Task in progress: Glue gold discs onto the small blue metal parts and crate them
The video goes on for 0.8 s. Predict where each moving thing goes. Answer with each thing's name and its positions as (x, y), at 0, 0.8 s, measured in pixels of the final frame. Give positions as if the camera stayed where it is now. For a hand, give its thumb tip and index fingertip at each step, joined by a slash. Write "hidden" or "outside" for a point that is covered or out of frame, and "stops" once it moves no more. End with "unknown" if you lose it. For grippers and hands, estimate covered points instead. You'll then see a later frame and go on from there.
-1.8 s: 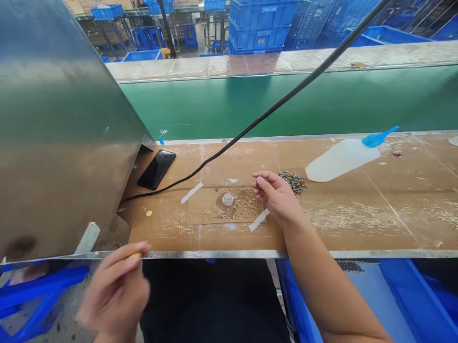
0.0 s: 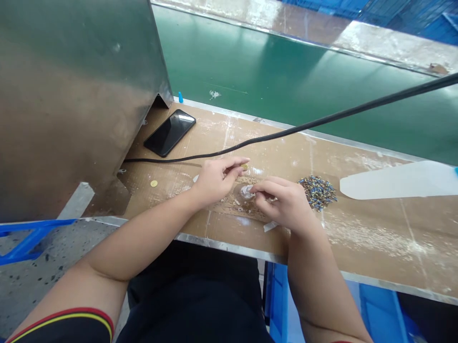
small blue metal part: (250, 191) (252, 173)
right hand: (260, 193)/(250, 196) (259, 179)/(249, 177)

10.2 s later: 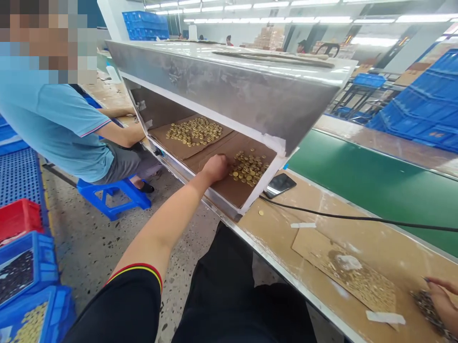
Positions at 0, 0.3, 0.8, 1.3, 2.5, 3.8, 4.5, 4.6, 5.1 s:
small gold disc: hidden hidden hidden hidden hidden (373, 238) (360, 232) (360, 232) (376, 235)
small blue metal part: hidden hidden (382, 247) (377, 258) (363, 256) (381, 242) (379, 238) (380, 237) (376, 239)
left hand: (228, 167)/(229, 169) (226, 162)/(228, 163) (325, 253)/(334, 258) (374, 237)/(371, 238) (355, 230)/(358, 233) (390, 236)/(364, 239) (368, 234)/(357, 232) (369, 233)/(358, 233) (393, 237)/(366, 237)

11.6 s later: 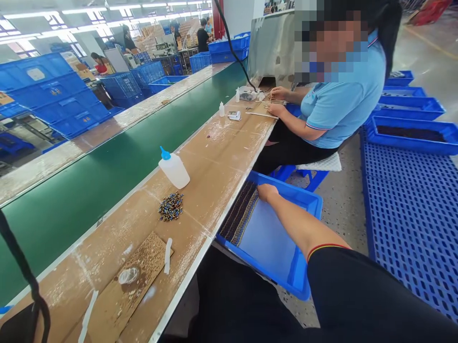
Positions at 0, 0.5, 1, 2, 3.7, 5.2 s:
white glue bottle with blue nozzle: (174, 171) (174, 171) (174, 171) (177, 271) (194, 172) (194, 172)
right hand: (254, 196)/(256, 192) (264, 190)/(264, 189) (180, 199)/(185, 183) (169, 298)/(160, 255) unknown

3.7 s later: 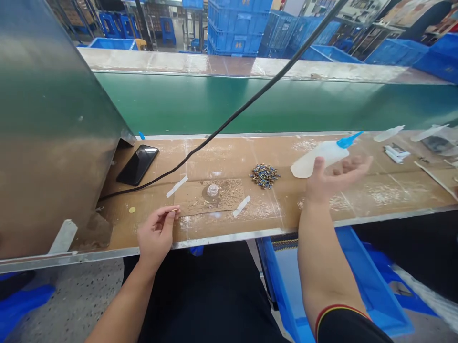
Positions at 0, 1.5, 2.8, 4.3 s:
left hand: (174, 211)/(176, 209) (193, 172)/(197, 172) stops

